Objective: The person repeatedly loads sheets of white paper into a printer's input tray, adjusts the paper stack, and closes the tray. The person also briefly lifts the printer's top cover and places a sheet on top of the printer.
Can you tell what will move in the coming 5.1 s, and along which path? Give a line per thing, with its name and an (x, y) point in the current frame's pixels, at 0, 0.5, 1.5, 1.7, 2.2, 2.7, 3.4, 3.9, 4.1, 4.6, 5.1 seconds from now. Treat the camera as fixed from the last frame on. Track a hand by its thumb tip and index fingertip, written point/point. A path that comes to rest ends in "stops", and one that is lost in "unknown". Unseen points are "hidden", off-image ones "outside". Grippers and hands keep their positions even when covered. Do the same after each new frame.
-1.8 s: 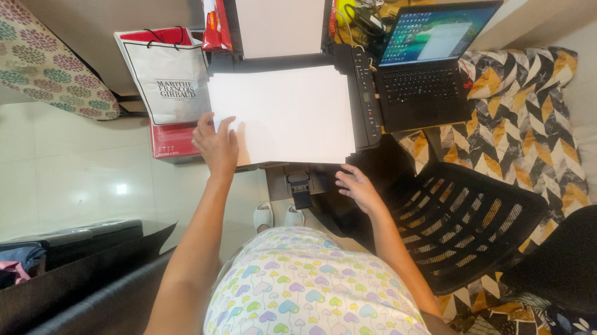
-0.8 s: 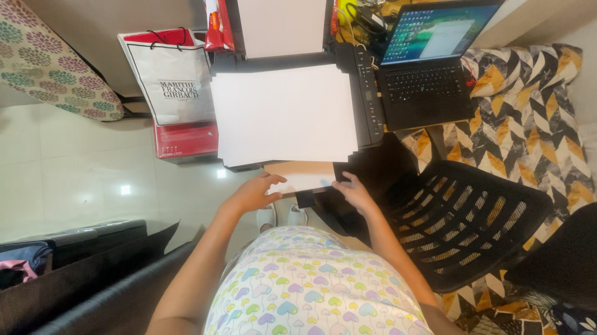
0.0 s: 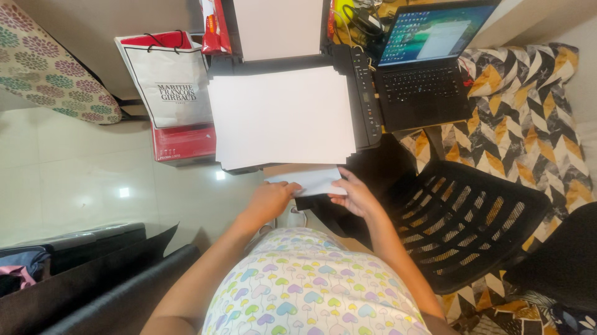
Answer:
white paper sheet: (304, 180) (287, 129) hidden hidden hidden hidden hidden hidden hidden hidden hidden
white paper sheet: hidden hidden hidden hidden (295, 166) (302, 180) (311, 175) (281, 104) (278, 113) hidden hidden
left hand: (291, 199)/(298, 188) (230, 139)/(231, 126) (245, 135)/(246, 127) (259, 157)/(260, 145) (277, 193)/(280, 178) (284, 200)/(289, 186) (285, 187)/(291, 180) (223, 121)/(215, 106) (232, 129)/(213, 107) (245, 131)/(245, 116) (274, 176)/(277, 161)
right hand: (334, 182)/(336, 169) (368, 162)/(360, 159) (343, 172)/(340, 168) (341, 172)/(340, 167) (337, 173)/(341, 166) (332, 188)/(346, 181) (354, 163)/(350, 163) (363, 159)/(355, 158) (352, 162)/(347, 161) (347, 168)/(343, 165) (343, 168)/(341, 164)

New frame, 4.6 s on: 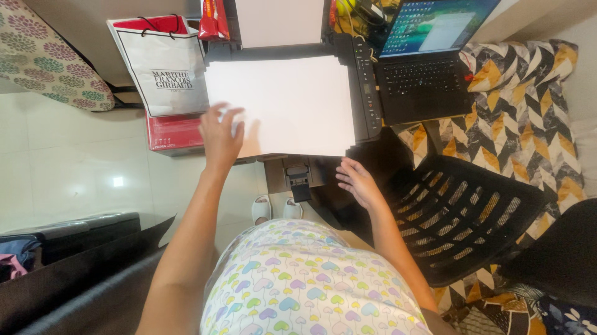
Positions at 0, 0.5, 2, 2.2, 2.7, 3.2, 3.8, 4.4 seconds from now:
white paper sheet: hidden hidden (306, 169) (309, 172) (274, 95) hidden hidden hidden
left hand: (241, 125)/(241, 109) (272, 172)/(274, 157) (296, 187)/(302, 180) (284, 179)/(287, 168) (212, 110)/(201, 91) (231, 122)/(221, 98) (261, 153)/(264, 143) (278, 190)/(281, 176)
right hand: (345, 164)/(342, 160) (341, 164)/(339, 159) (338, 171)/(340, 155) (360, 156)/(352, 150) (369, 153)/(362, 148) (346, 162)/(341, 157) (340, 169)/(340, 161) (333, 175)/(345, 166)

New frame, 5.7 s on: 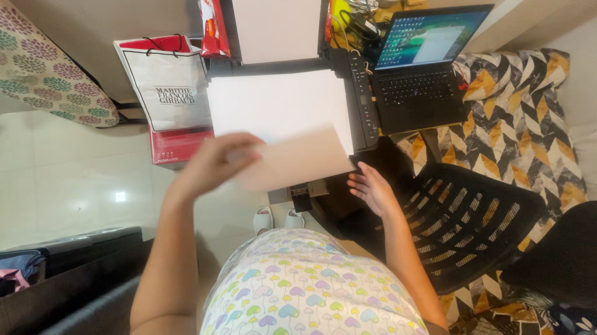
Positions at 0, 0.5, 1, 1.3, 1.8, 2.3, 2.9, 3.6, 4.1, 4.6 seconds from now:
stack of white paper: (278, 108) (278, 108) (278, 108) (278, 108) (278, 108) (278, 108) (278, 108) (278, 108) (285, 120) (264, 122)
white paper sheet: (291, 158) (281, 116) hidden hidden hidden hidden hidden hidden hidden hidden
white paper sheet: hidden hidden hidden hidden hidden (301, 180) (302, 183) (285, 115) hidden hidden
left hand: (253, 156)/(257, 145) (223, 129)/(222, 122) (232, 134)/(230, 119) (246, 143)/(249, 136) (273, 180)/(277, 175) (281, 200)/(286, 193) (297, 204)/(302, 191) (222, 126)/(217, 110) (231, 135)/(204, 118) (212, 140)/(210, 128)
right hand: (365, 167)/(358, 164) (352, 168)/(347, 167) (343, 174)/(339, 173) (341, 177)/(340, 171) (336, 181)/(346, 171) (328, 189)/(342, 181) (332, 189)/(331, 179) (391, 144)/(384, 139) (344, 127)/(363, 114) (317, 131)/(330, 112)

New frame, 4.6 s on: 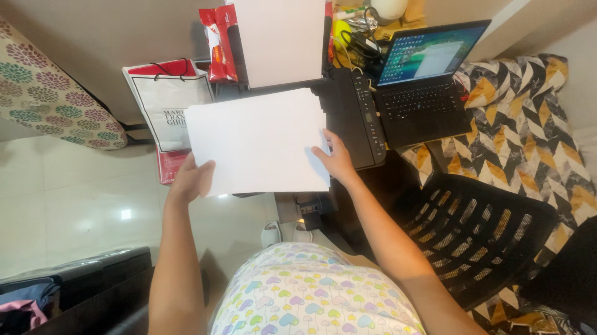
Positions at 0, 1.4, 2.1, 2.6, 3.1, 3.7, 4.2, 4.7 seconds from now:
stack of white paper: (259, 144) (293, 118) (295, 124) (297, 115) (291, 130) (303, 102) (304, 122) (302, 131)
left hand: (211, 161)/(209, 149) (252, 120)/(250, 114) (234, 140)/(221, 119) (256, 114)/(256, 113) (230, 137)/(224, 122) (246, 117)/(248, 113) (241, 134)/(239, 120) (246, 130)/(248, 114)
right hand: (313, 149)/(326, 129) (329, 129)/(331, 127) (353, 129)/(361, 111) (332, 127)/(331, 121) (359, 132)/(359, 122) (346, 120)/(344, 115) (361, 132)/(365, 121) (363, 124)/(367, 105)

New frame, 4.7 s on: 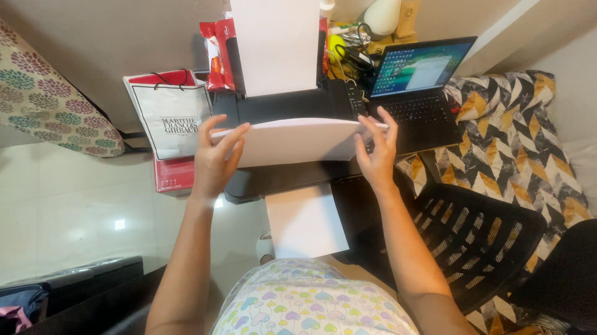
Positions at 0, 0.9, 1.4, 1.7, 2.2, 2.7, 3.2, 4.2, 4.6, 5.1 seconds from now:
stack of white paper: (297, 143) (291, 126) (294, 123) (291, 132) (286, 129) (295, 136) (297, 112) (294, 150) stops
left hand: (240, 142)/(243, 126) (236, 137)/(233, 129) (225, 147)/(228, 144) (226, 151)/(222, 135) (247, 129)/(245, 120) (227, 153)/(220, 131) (255, 123)/(255, 110) (238, 152)/(233, 141) (240, 154)/(235, 146) (239, 145)/(232, 139)
right hand: (357, 135)/(361, 117) (346, 136)/(346, 132) (357, 141)/(357, 129) (356, 146)/(359, 129) (324, 138)/(324, 130) (354, 148)/(356, 137) (327, 133)/(329, 122) (348, 149)/(353, 135) (345, 151)/(348, 138) (340, 154)/(343, 141)

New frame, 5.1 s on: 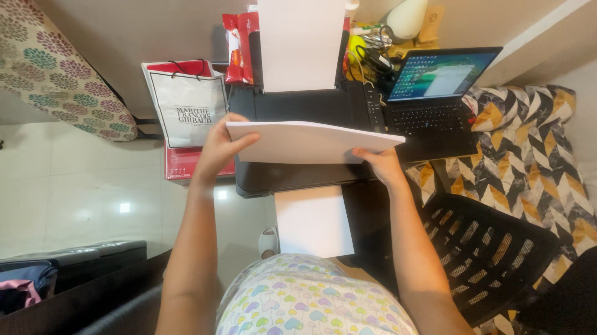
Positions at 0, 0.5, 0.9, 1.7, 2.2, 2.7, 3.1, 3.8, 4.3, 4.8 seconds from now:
stack of white paper: (308, 143) (313, 146) (316, 126) (323, 119) (325, 111) (323, 97) (324, 114) (320, 117) (318, 117) (318, 101)
left hand: (258, 136)/(252, 129) (319, 131)/(322, 125) (308, 114)/(304, 104) (288, 119)/(275, 102) (282, 118)/(282, 104) (288, 93)/(276, 83) (298, 112)/(286, 95) (296, 121)/(290, 107) (292, 127)/(288, 117) (292, 109)/(290, 90)
right hand: (356, 152)/(359, 140) (354, 154)/(358, 142) (367, 134)/(376, 122) (352, 129)/(356, 117) (356, 133)/(353, 124) (356, 111)/(361, 99) (352, 123)/(367, 107) (345, 125)/(349, 117) (343, 127)/(345, 121) (365, 109)/(360, 110)

